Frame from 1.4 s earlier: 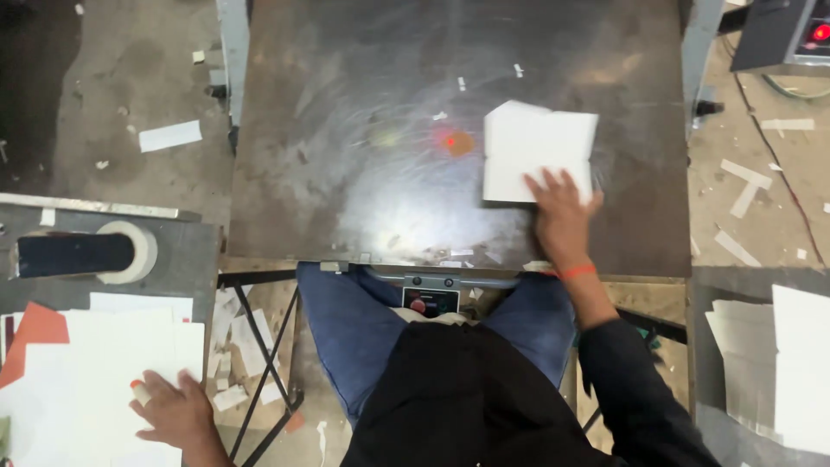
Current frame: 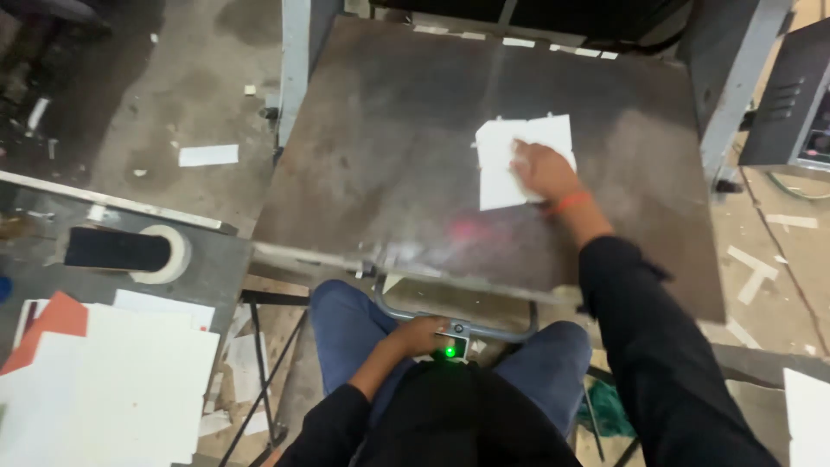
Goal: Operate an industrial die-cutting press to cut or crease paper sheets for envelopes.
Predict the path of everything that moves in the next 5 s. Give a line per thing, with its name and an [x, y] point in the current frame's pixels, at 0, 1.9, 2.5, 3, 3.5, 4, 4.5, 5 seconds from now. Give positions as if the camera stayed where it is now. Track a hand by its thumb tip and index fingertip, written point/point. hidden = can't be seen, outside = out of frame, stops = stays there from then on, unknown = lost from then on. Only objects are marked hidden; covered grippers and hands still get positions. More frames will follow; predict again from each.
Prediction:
white paper envelope blank: [524, 161] [541, 102] [442, 263] [120, 401] [131, 392] stops
white paper envelope blank: [811, 422] outside [517, 181] [508, 176] [513, 162] hidden hidden hidden
white paper envelope blank: hidden hidden [796, 414] [796, 414] [796, 414] [796, 414] [815, 402] [827, 394]
left hand: [451, 344]/[450, 326] [526, 294]/[530, 290] [411, 312]/[427, 285] [178, 430]/[166, 419] [251, 345]/[248, 331] [415, 324]/[412, 316] [412, 305]/[407, 302] [410, 300]/[403, 299]
right hand: [512, 159]/[515, 134] outside [531, 224]/[510, 202] [531, 217]/[504, 198] [513, 183]/[512, 176] [692, 245]/[686, 222] unknown

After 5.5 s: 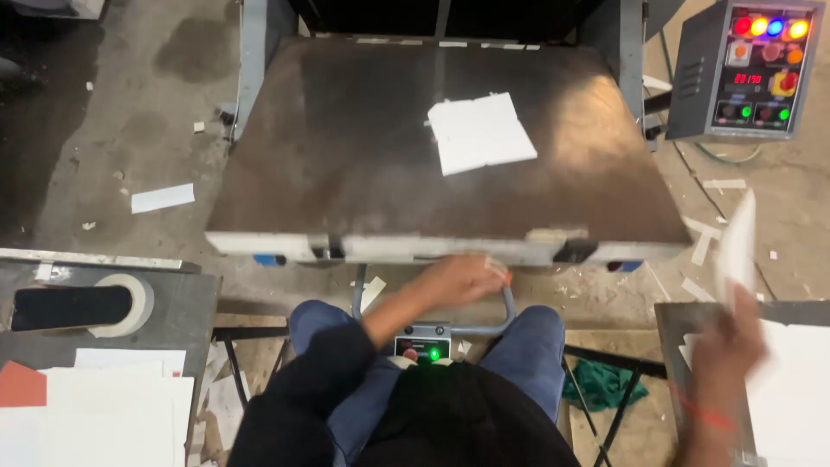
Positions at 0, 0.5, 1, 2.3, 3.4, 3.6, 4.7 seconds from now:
white paper envelope blank: [481, 132] [434, 272] [97, 439] hidden [100, 431] [100, 431] hidden
white paper envelope blank: [737, 253] [476, 191] [470, 186] hidden [467, 95] [467, 95] [105, 434]
white paper envelope blank: [794, 396] [794, 396] [794, 396] [809, 399] [686, 270] [659, 242] [454, 180]
left hand: [493, 283]/[498, 278] [402, 327]/[413, 296] outside/[142, 452] [382, 312]/[382, 310] [423, 343]/[430, 340] [483, 265]/[491, 259] outside
right hand: [715, 319]/[724, 293] [496, 232]/[474, 213] [496, 224]/[470, 208] [730, 345]/[750, 346] unknown

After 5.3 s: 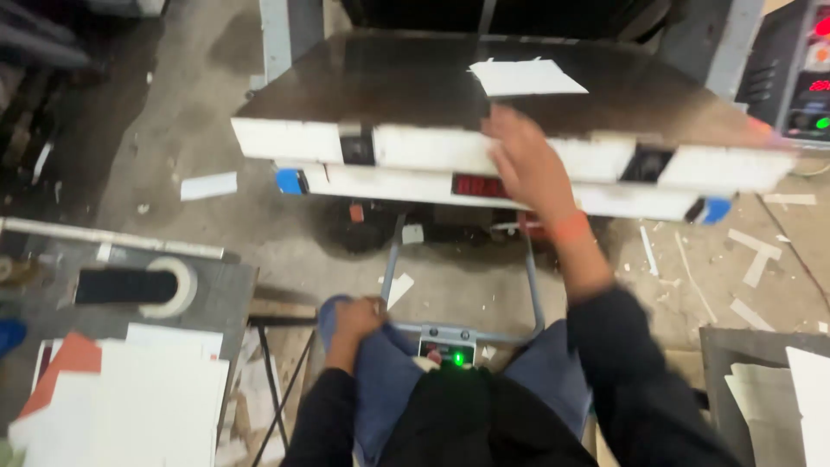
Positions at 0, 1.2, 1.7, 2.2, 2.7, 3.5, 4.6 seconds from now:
white paper envelope blank: [527, 78] [527, 78] [527, 78] [495, 280] [153, 410] [159, 392] [159, 392]
white paper envelope blank: [812, 406] hidden [823, 260] [519, 208] [515, 198] [527, 91] hidden
left hand: [384, 314]/[384, 308] [428, 325]/[425, 322] [525, 275]/[531, 277] [457, 349]/[466, 307] [199, 452]/[185, 432] [391, 312]/[387, 301] [418, 341]/[413, 331]

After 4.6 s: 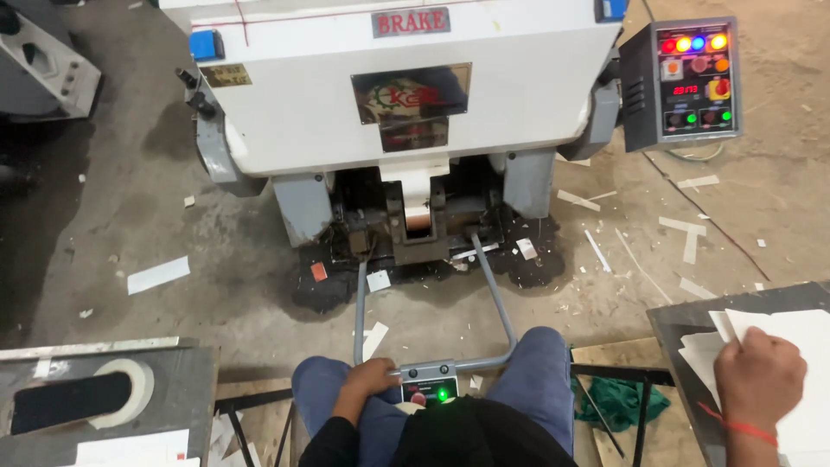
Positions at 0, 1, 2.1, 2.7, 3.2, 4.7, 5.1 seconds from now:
white paper envelope blank: hidden [440, 288] outside outside outside outside hidden
white paper envelope blank: [782, 363] [453, 221] [439, 209] hidden hidden [381, 307] outside
white paper envelope blank: hidden [748, 349] [748, 349] [779, 369] [770, 351] [447, 216] [443, 214]
left hand: [400, 381]/[392, 372] [435, 355]/[431, 315] [355, 382]/[346, 368] [397, 358]/[397, 358] [396, 356]/[392, 354] [376, 369]/[376, 337] outside
right hand: [740, 357]/[746, 363] [481, 256]/[459, 239] [433, 233]/[431, 210] [704, 309]/[742, 326] [747, 343]/[760, 356] [472, 245]/[447, 230] [472, 241]/[445, 228]

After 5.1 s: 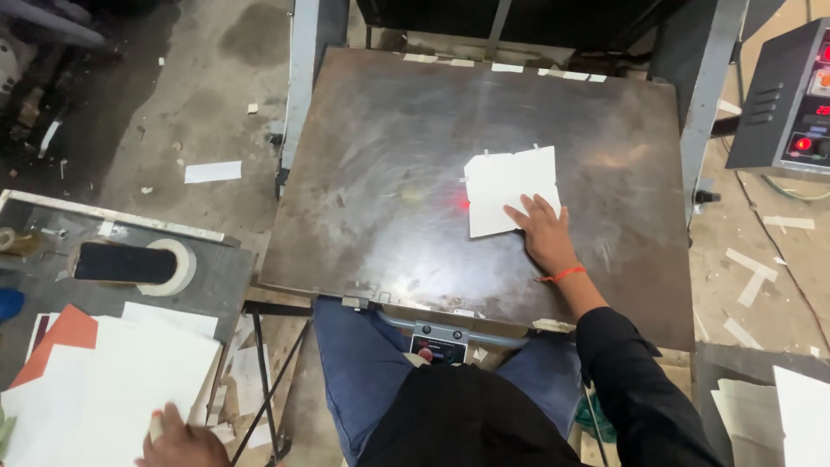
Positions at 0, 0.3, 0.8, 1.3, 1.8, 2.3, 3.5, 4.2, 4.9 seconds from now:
white paper envelope blank: [512, 192] [511, 197] [526, 109] hidden hidden hidden [146, 354] [154, 392] [154, 392]
white paper envelope blank: [805, 418] [805, 418] [805, 418] outside outside outside [511, 186] [526, 144] hidden
white paper envelope blank: hidden hidden hidden hidden hidden hidden [809, 428] [809, 428] [815, 405]
left hand: [184, 424]/[174, 415] [236, 403]/[222, 392] [329, 383]/[328, 372] [348, 305]/[339, 300] [434, 360]/[415, 360] [399, 314]/[391, 295] [185, 413]/[174, 389] [415, 334]/[410, 323] [428, 327]/[431, 330]
right hand: [534, 227]/[510, 207] [505, 244]/[507, 207] [478, 183]/[486, 150] [763, 371]/[801, 394] [791, 404]/[803, 411] outside [528, 226]/[504, 206] [495, 192]/[499, 166] [780, 392]/[799, 414]

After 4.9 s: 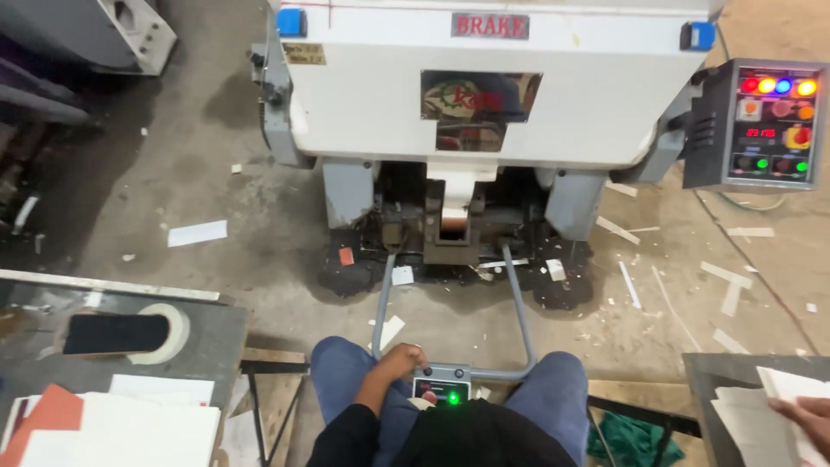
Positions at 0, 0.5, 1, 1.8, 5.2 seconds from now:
white paper envelope blank: hidden hidden [507, 112] [332, 308] [165, 437]
white paper envelope blank: [798, 402] [812, 401] [663, 320] [493, 227] [460, 216]
left hand: [421, 359]/[424, 363] [424, 362]/[420, 362] [484, 339]/[490, 338] [299, 369]/[308, 343] [473, 278]/[465, 262]
right hand: [765, 394]/[786, 414] [783, 393]/[793, 410] unknown

